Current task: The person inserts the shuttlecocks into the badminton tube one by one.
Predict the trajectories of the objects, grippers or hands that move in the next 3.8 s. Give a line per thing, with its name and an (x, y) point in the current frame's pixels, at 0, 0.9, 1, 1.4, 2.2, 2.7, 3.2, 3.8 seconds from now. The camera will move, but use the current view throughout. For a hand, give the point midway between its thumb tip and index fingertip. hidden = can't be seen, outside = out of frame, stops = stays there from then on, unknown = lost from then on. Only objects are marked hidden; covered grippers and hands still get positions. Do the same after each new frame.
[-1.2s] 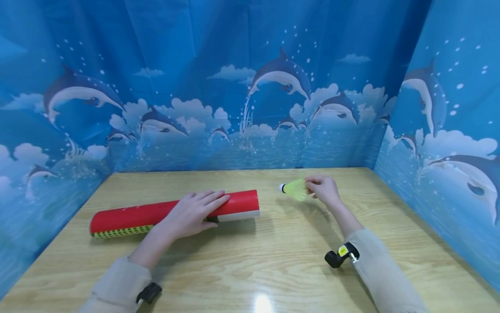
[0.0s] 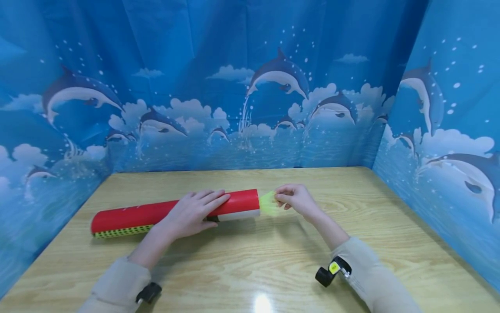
right hand: (274, 195) (266, 197) (265, 196) (262, 197) (260, 195) (260, 196) (261, 193) (276, 191)

